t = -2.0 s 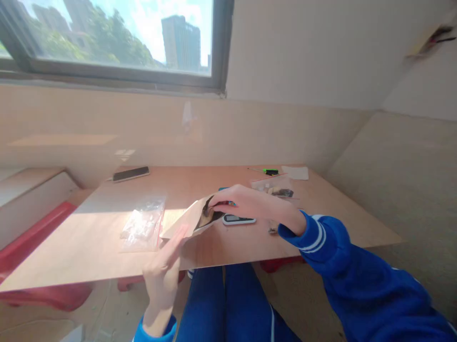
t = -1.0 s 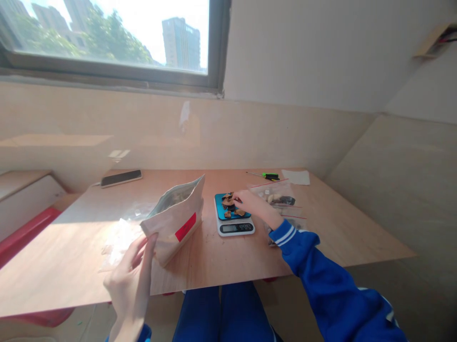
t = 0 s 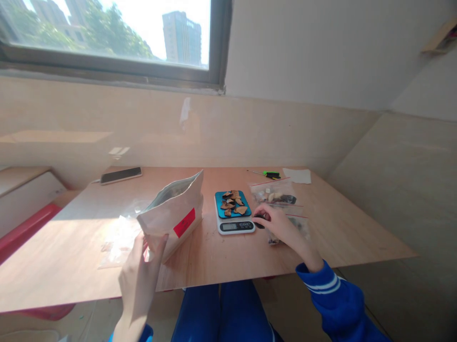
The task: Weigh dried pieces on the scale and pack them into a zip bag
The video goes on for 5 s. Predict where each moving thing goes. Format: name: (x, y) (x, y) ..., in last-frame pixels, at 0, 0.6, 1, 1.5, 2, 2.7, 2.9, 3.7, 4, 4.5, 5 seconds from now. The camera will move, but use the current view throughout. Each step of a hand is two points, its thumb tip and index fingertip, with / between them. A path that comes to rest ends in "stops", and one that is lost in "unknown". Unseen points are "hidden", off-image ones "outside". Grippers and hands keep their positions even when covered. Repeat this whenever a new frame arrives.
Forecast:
brown paper pouch with red label: (174, 216) (179, 193) stops
clear zip bag: (121, 237) (121, 237) (121, 237) (121, 237) (132, 233) (188, 240) (203, 243) (212, 239) (216, 234) stops
dark dried piece: (259, 221) (258, 220) (252, 228) (258, 253) (258, 235) stops
left hand: (163, 238)/(153, 234) (170, 210)/(160, 204) (143, 241)/(140, 228) (139, 241)/(143, 232) (138, 242)/(140, 242) (202, 270)/(203, 273) (199, 269)/(204, 257) (196, 228)/(193, 231) (197, 222)/(194, 226) (196, 223)/(194, 229) (200, 221)/(197, 226)
right hand: (253, 218)/(253, 217) (258, 218)/(260, 219) (253, 224)/(256, 226) (259, 246)/(259, 250) (261, 231)/(261, 233) (206, 254)/(199, 254) (209, 251)/(205, 256) (242, 218)/(238, 208) (234, 215)/(227, 201) (236, 205)/(231, 206) (240, 190)/(235, 192)

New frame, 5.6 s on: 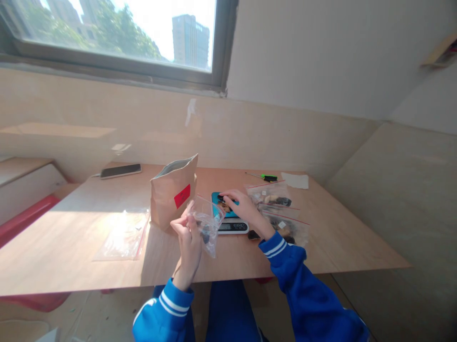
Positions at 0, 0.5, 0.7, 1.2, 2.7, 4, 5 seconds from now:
clear zip bag: (206, 227) (206, 228) (206, 228) (207, 228) hidden (204, 233) (215, 247)
bunch of brown dried pieces: (225, 203) (228, 205) (229, 204) (218, 200) (226, 189) (202, 239) (208, 263)
right hand: (224, 198)/(218, 196) (224, 213)/(221, 208) (228, 209)/(223, 203) (215, 206)/(210, 196) (226, 195)/(222, 184) (219, 197)/(212, 191) (245, 239)/(241, 239)

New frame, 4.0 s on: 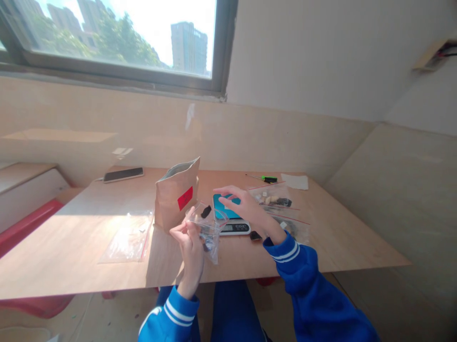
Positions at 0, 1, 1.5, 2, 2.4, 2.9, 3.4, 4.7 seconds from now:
clear zip bag: (208, 234) (219, 247) (216, 257) (219, 258) (218, 253) (215, 255) (215, 252) (207, 262)
bunch of brown dried pieces: (207, 237) (214, 253) (211, 265) (216, 266) (214, 257) (212, 259) (212, 255) (206, 268)
left hand: (189, 221)/(188, 227) (192, 230)/(193, 226) (183, 236)/(187, 238) (188, 238)/(191, 238) (188, 239)/(188, 238) (187, 241)/(191, 238) (196, 243)/(194, 238) (201, 254)/(202, 252)
right hand: (222, 198)/(215, 193) (248, 238)/(243, 238) (243, 242)/(238, 239) (252, 239)/(244, 241) (250, 239)/(243, 240) (239, 242)/(235, 240) (238, 243)/(235, 242) (211, 254)/(207, 255)

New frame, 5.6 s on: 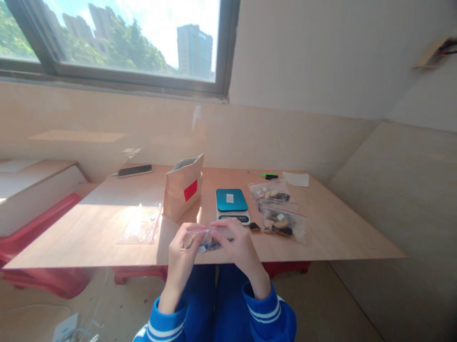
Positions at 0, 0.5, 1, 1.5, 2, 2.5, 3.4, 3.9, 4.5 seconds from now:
clear zip bag: (208, 240) (208, 239) (206, 239) (206, 240) (205, 239) (202, 241) (208, 247) (225, 250) (288, 234)
bunch of brown dried pieces: (208, 243) (208, 241) (207, 242) (208, 244) (206, 242) (201, 243) (206, 250) (225, 254) (289, 242)
left hand: (203, 230)/(204, 231) (206, 231)/(205, 231) (203, 230)/(204, 230) (206, 230)/(206, 230) (201, 230)/(200, 229) (205, 235)/(204, 231) (191, 232)/(196, 234) (205, 233)/(214, 235) (203, 230)/(210, 236)
right hand: (213, 231)/(210, 227) (215, 226)/(213, 231) (213, 226)/(211, 229) (216, 226)/(211, 231) (210, 226)/(208, 229) (216, 226)/(212, 237) (224, 231)/(219, 231) (247, 234)/(238, 237) (298, 219)/(301, 216)

